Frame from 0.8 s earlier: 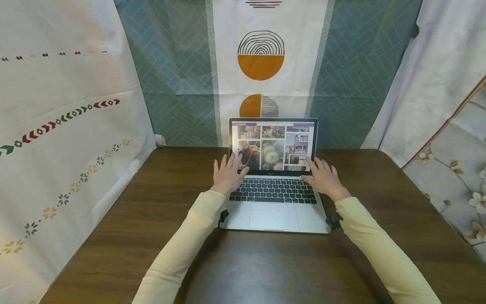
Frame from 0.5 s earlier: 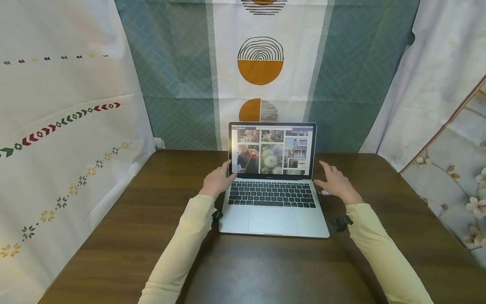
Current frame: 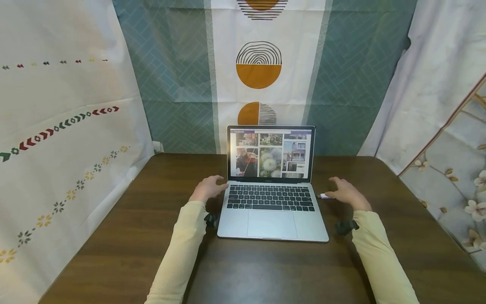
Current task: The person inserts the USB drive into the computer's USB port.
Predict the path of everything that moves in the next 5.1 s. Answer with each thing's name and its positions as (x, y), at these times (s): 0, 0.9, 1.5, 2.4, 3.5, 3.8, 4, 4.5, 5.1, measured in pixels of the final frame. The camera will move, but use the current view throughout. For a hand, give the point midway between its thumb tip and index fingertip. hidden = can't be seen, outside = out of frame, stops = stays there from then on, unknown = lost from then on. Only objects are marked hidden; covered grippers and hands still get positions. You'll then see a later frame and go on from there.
left hand: (222, 182) (222, 195) stops
right hand: (327, 187) (331, 197) (332, 197) (329, 196) stops

